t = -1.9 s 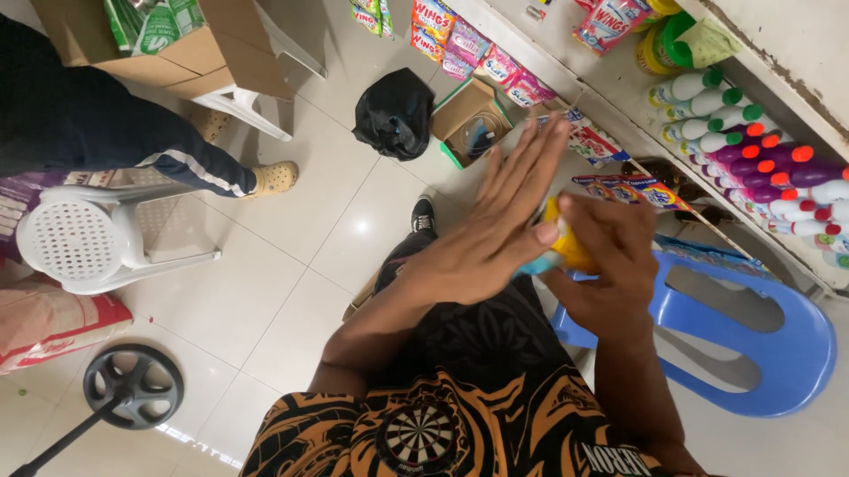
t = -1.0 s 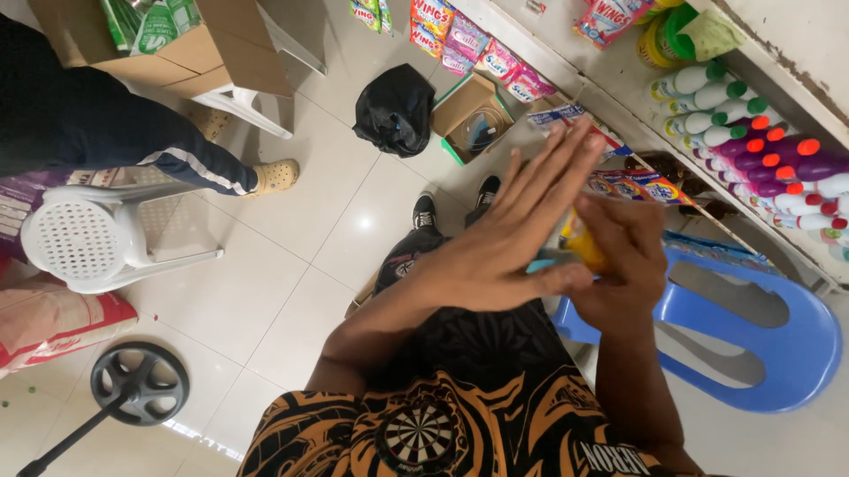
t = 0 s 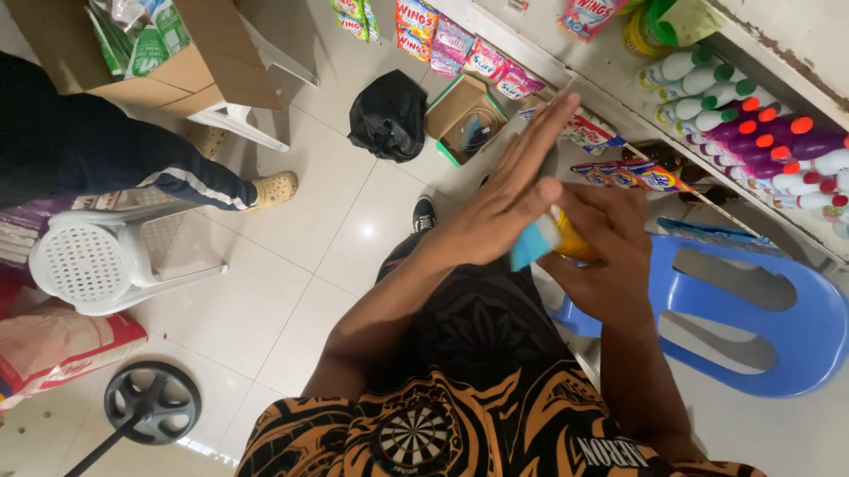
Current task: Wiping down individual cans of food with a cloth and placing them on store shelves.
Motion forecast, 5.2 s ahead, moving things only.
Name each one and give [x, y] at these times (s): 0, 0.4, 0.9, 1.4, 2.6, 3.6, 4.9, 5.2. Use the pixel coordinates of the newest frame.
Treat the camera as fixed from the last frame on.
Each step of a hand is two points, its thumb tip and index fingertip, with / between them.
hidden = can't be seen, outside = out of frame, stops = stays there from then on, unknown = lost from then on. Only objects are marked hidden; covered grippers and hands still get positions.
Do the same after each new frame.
grey, teal and blue striped cloth: [533, 236] [529, 213] [515, 190] [513, 146] [529, 186] [528, 178] [478, 188] [483, 166]
yellow Argentina food can: [565, 225] [577, 190] [623, 169] [509, 215] [608, 167] [574, 173] [504, 217] [563, 179]
left hand: [551, 188]/[570, 103] [526, 174]/[565, 117] [466, 143]/[534, 98] [465, 165]/[498, 60] [510, 193]/[553, 118] [528, 204]/[547, 130] [443, 157]/[516, 105] [448, 84]/[503, 127]
right hand: [544, 252]/[554, 195] [553, 225]/[596, 161] [631, 180]/[632, 129] [486, 245]/[533, 180] [556, 200]/[636, 143] [529, 210]/[589, 158] [478, 258]/[500, 184] [575, 194]/[544, 143]

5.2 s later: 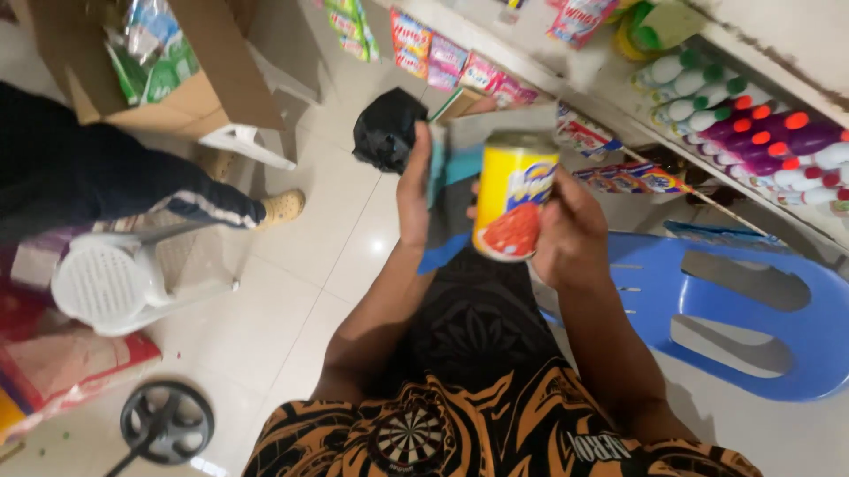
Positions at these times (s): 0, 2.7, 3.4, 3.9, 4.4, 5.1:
grey, teal and blue striped cloth: [455, 186] hidden hidden [417, 175] [395, 201] [314, 413]
yellow Argentina food can: [513, 196] outside outside outside hidden hidden
right hand: [542, 207]/[512, 160] outside outside outside [415, 116]/[415, 90] [244, 412]/[226, 403]

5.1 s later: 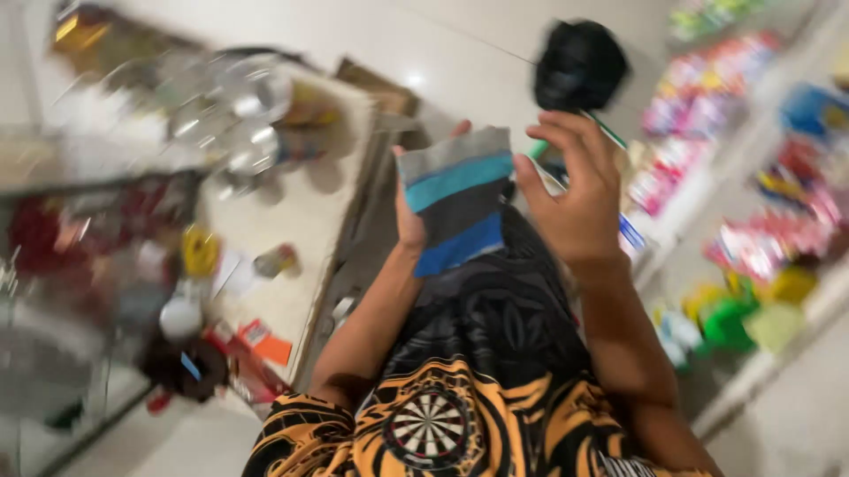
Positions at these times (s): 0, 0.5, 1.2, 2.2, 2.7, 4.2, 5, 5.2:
grey, teal and blue striped cloth: [455, 199] [277, 250] [188, 345] [87, 219] [239, 292] [561, 352] [561, 276] [568, 284]
yellow Argentina food can: [276, 261] [276, 261] [276, 261] [325, 184] [438, 236] [554, 313] [503, 279] [504, 286]
left hand: [388, 154]/[460, 126] [252, 248]/[240, 229] [153, 349]/[168, 318] [86, 232]/[72, 169] [259, 307]/[232, 219] [552, 398]/[616, 350] [537, 333]/[621, 302] [544, 343]/[623, 309]
right hand: [513, 158]/[526, 137] [185, 216]/[159, 189] [185, 265]/[150, 238] [150, 221]/[165, 160] [290, 306]/[323, 249] [577, 381]/[590, 331] [542, 318]/[615, 304] [542, 318]/[608, 304]

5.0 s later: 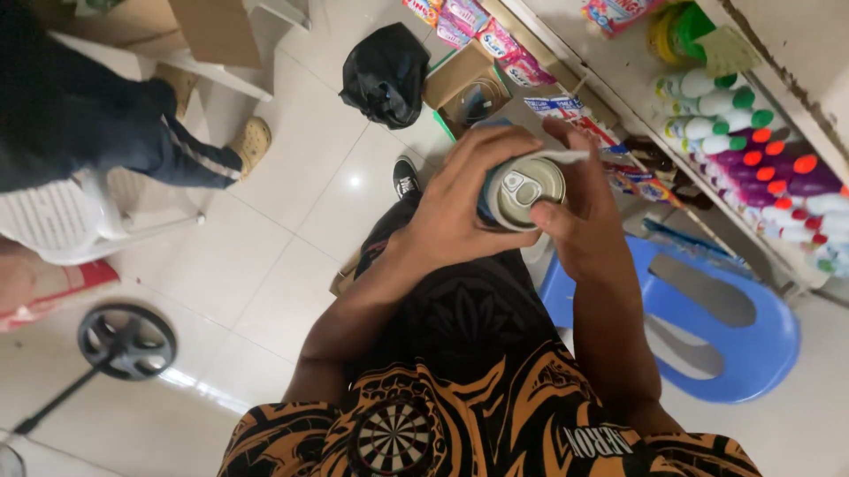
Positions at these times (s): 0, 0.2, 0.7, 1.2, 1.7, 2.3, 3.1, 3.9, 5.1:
grey, teal and blue striped cloth: [494, 189] [499, 190] [456, 197] [426, 208] [446, 221] [447, 217] [451, 214] [452, 222] [445, 225]
yellow Argentina food can: [524, 191] [534, 191] [498, 194] [463, 193] [480, 213] [481, 210] [494, 214] [492, 224] [486, 240]
left hand: [548, 224]/[533, 141] [554, 228]/[540, 142] [523, 226]/[502, 146] [503, 220]/[479, 152] [518, 236]/[497, 180] [513, 233]/[506, 177] [519, 252]/[500, 160] [519, 259]/[505, 178] [500, 250]/[489, 182]
right hand: [536, 213]/[554, 123] [534, 215]/[551, 130] [515, 217]/[525, 129] [570, 167]/[500, 125] [500, 219]/[489, 132] [491, 221]/[486, 141] [518, 227]/[500, 121] [527, 233]/[493, 128] [508, 260]/[494, 140]

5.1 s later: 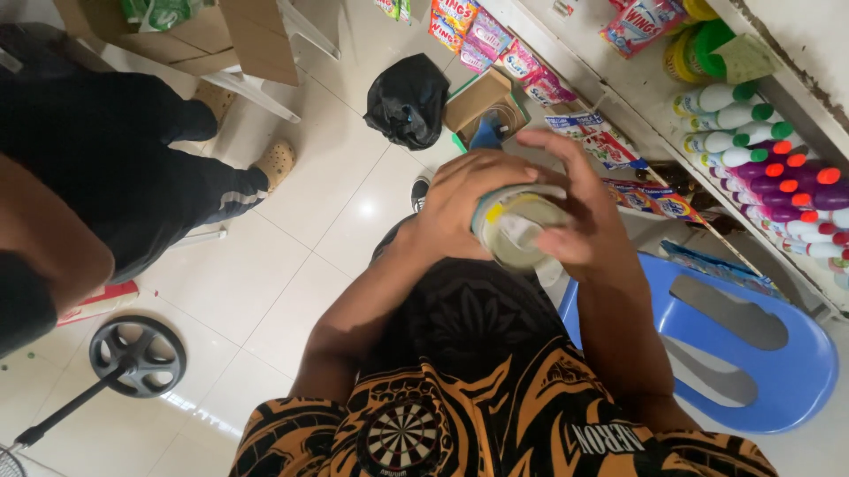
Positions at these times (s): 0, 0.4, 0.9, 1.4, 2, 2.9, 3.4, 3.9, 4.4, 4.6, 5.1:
grey, teal and blue striped cloth: [483, 209] [513, 212] [490, 138] [498, 204] [523, 250] [519, 183] [528, 179] [512, 197] [536, 206] [547, 210] [522, 223]
yellow Argentina food can: [521, 227] [511, 236] [517, 206] [505, 232] [524, 270] [507, 215] [500, 211] [514, 208] [535, 220] [537, 219] [542, 216]
left hand: [536, 235]/[528, 169] [546, 226]/[534, 180] [534, 193]/[519, 142] [536, 235]/[524, 177] [556, 263]/[565, 219] [551, 252]/[535, 172] [544, 225]/[529, 171] [528, 224]/[524, 181] [564, 256]/[552, 188] [557, 247]/[558, 212] [563, 240]/[555, 194]
right hand: [542, 247]/[531, 135] [516, 237]/[513, 131] [533, 244]/[532, 130] [517, 249]/[515, 154] [527, 265]/[519, 145] [536, 225]/[515, 195] [491, 237]/[506, 184] [505, 239]/[517, 193] [541, 258]/[543, 212] [531, 248]/[544, 200] [529, 251]/[539, 219]

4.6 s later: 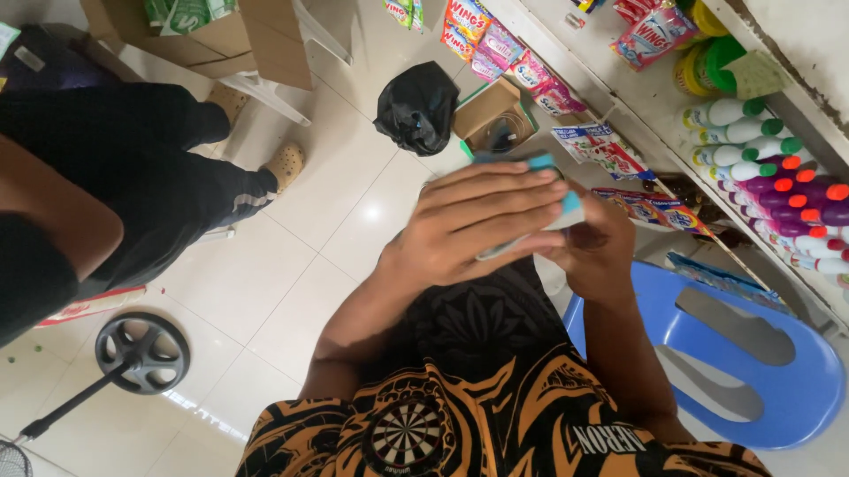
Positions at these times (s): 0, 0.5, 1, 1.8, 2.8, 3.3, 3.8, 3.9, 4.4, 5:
grey, teal and blue striped cloth: [550, 205] [526, 218] [520, 193] [563, 168] [549, 182] [534, 195] [542, 182] [526, 176] [511, 164] [522, 184]
yellow Argentina food can: [540, 217] [545, 213] [552, 215] [565, 208] [630, 197] [650, 174] [628, 170] [598, 190] [591, 183] [588, 193]
left hand: [560, 242]/[561, 207] [566, 234]/[558, 188] [550, 239]/[559, 193] [553, 253]/[552, 144] [496, 220]/[547, 128] [516, 220]/[548, 157] [516, 191]/[546, 141] [504, 183]/[534, 128] [475, 190]/[498, 105] [508, 201]/[511, 109]
right hand: [534, 246]/[547, 198] [532, 248]/[543, 217] [537, 251]/[543, 200] [555, 253]/[560, 204] [574, 204]/[673, 174] [608, 190]/[730, 162] [579, 204]/[684, 149] [554, 220]/[651, 159] [543, 220]/[647, 161] [546, 230]/[640, 174]

